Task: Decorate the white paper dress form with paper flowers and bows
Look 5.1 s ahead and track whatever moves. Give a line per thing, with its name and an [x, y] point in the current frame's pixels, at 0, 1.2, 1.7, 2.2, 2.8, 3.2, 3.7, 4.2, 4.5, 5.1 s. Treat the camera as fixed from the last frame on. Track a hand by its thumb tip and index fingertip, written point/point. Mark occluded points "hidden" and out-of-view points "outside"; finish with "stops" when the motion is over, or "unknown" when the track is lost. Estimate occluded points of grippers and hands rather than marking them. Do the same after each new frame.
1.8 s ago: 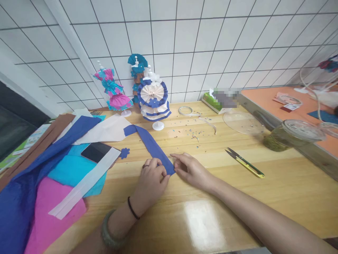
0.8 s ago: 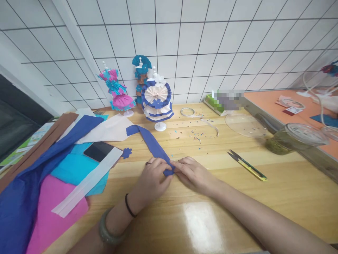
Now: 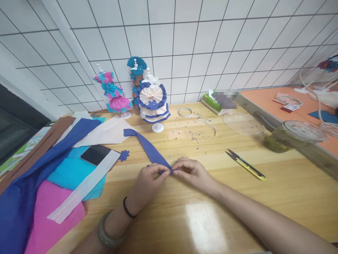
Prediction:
left hand: [168, 172]/[170, 174] [167, 170]/[167, 168] [166, 172]/[168, 171] [167, 173]/[168, 172] [168, 174]/[171, 176] [168, 174]/[174, 173] [167, 173]/[170, 166] [165, 170]/[169, 171] stops

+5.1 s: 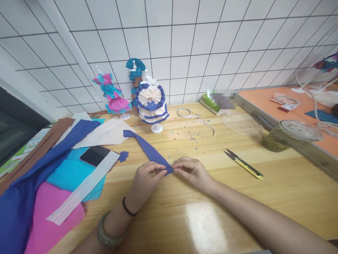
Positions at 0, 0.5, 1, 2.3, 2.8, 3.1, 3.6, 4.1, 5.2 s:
left hand: [165, 171]/[167, 170] [167, 172]/[166, 173] [166, 171]/[166, 170] [168, 175]/[169, 167] [167, 174]/[171, 177] [166, 173]/[170, 170] [163, 172]/[169, 172] [166, 172]/[167, 170] [167, 173]/[169, 173]
right hand: [175, 170]/[171, 170] [174, 170]/[172, 169] [176, 169]/[175, 169] [176, 173]/[173, 163] [175, 174]/[170, 169] [177, 170]/[173, 169] [176, 169]/[172, 171] [175, 170]/[170, 168] [174, 173]/[170, 172]

